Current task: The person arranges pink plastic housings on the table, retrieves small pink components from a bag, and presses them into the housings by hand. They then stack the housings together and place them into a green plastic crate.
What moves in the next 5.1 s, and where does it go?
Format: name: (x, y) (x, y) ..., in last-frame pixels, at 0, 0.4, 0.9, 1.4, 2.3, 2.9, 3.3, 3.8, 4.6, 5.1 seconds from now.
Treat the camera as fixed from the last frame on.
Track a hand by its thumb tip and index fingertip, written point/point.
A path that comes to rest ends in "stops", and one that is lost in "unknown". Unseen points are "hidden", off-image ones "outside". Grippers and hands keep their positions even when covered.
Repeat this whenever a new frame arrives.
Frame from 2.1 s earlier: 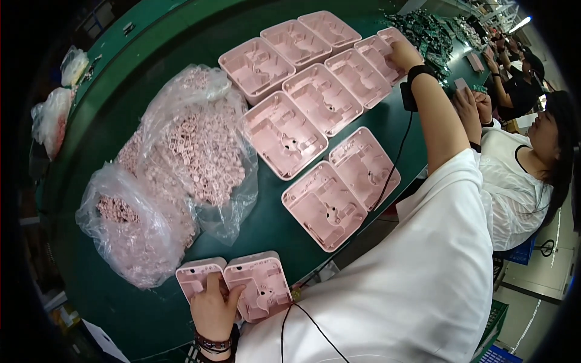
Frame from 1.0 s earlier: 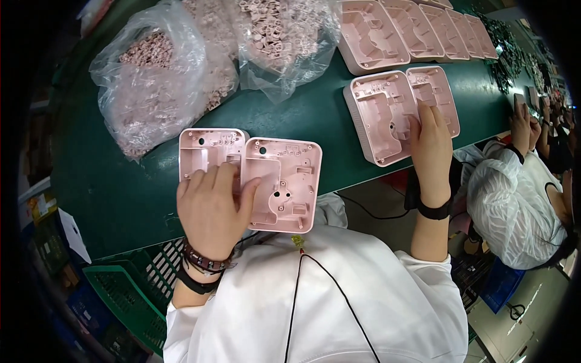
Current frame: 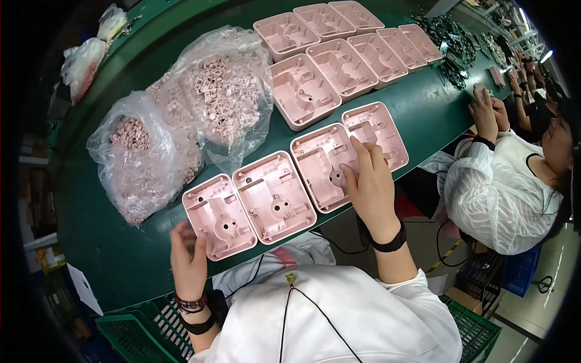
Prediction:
pink plastic housing: (219, 218) (230, 216) (340, 162) (353, 138) stops
pink plastic housing: (274, 197) (285, 193) (387, 141) (392, 118) stops
pink plastic housing: (325, 167) (334, 162) (409, 119) (416, 102) stops
pink plastic housing: (376, 137) (383, 133) (436, 102) (438, 90) (431, 89) (426, 89) stops
pink plastic housing: hidden hidden hidden hidden hidden hidden hidden hidden (201, 228) (284, 186)
pink plastic housing: hidden hidden hidden hidden hidden hidden hidden hidden (218, 254) (194, 231)
left hand: (200, 235)/(184, 223) (218, 243)/(204, 225) (323, 222)/(311, 170) (335, 203)/(320, 160) outside (164, 305)/(156, 310) (179, 333)/(165, 327) outside (167, 224)/(178, 203) (185, 257)/(171, 239)
right hand: (350, 168)/(355, 141) (356, 170)/(368, 143) (418, 116)/(427, 107) (421, 107)/(436, 94) (183, 201)/(184, 174) (180, 251)/(173, 247) (184, 268)/(178, 266) (195, 275)/(183, 264) (252, 277)/(256, 186) (349, 175)/(298, 180)

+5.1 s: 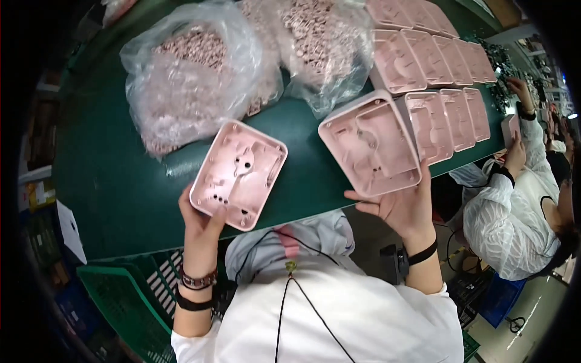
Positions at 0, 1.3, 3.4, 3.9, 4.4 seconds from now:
pink plastic housing: (370, 145) (386, 172) (370, 149) stops
pink plastic housing: (239, 174) (264, 192) (306, 168) stops
left hand: (219, 205)/(200, 181) (241, 147)/(256, 138) (122, 305)/(141, 315) unknown
right hand: (432, 153)/(373, 145) (404, 142)/(402, 118) (240, 259)/(231, 258) (231, 267)/(226, 265) (258, 254)/(244, 248)

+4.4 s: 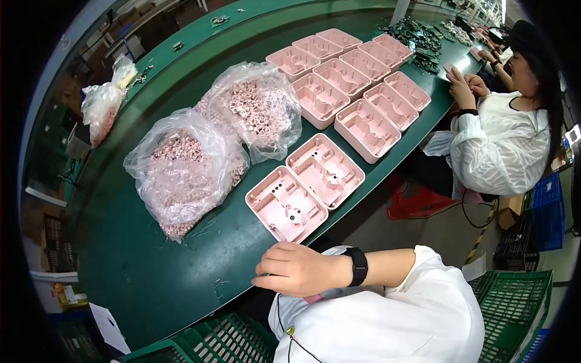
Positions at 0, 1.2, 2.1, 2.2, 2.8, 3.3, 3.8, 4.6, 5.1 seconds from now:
pink plastic housing: hidden (222, 293) (246, 258) (245, 250) (238, 233) stops
pink plastic housing: hidden (176, 276) (194, 279) (195, 281) (201, 260) stops
pink plastic housing: hidden hidden hidden hidden hidden outside outside (171, 308) (210, 266)
pink plastic housing: hidden hidden hidden hidden hidden outside outside (179, 350) (212, 205)
right hand: (273, 284)/(258, 281) (230, 280)/(195, 266) (283, 281)/(272, 282) (285, 274)/(275, 273) (268, 271)/(258, 267) (216, 293)/(195, 290) (230, 299)/(202, 291) (237, 353)/outside (269, 276)/(248, 184)

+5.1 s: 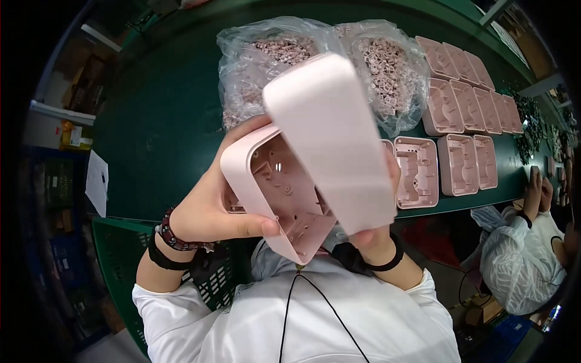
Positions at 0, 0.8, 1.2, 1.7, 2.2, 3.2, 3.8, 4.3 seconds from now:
pink plastic housing: (387, 154) (387, 154) (387, 154) (387, 154) (387, 154) (387, 154) (379, 164) (364, 174)
pink plastic housing: (277, 195) (192, 178) (203, 182) (203, 182) (201, 178) (201, 178) (201, 180) (224, 158)
pink plastic housing: (331, 141) (419, 113) (406, 118) (389, 123) (283, 158) (152, 171) (158, 190) (163, 179)
left hand: (267, 229)/(258, 116) (206, 197)/(168, 201) (225, 213)/(191, 201) (232, 218)/(195, 203) (253, 181)/(233, 144) (144, 171)/(137, 164) (149, 180)/(144, 170) (191, 176)/(175, 156)
right hand: (346, 247)/(375, 146) (472, 183)/(416, 118) unknown

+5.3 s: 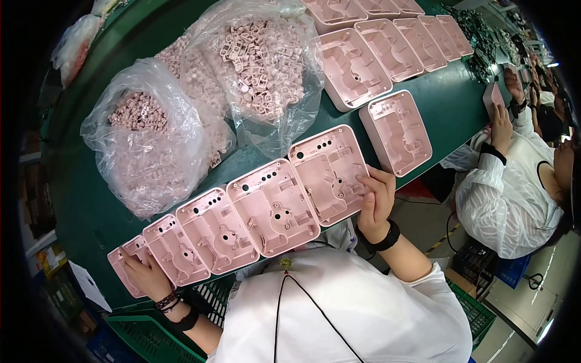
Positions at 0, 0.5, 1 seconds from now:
right hand: (368, 193)/(360, 176) (370, 189)/(366, 177) (374, 191)/(373, 182)

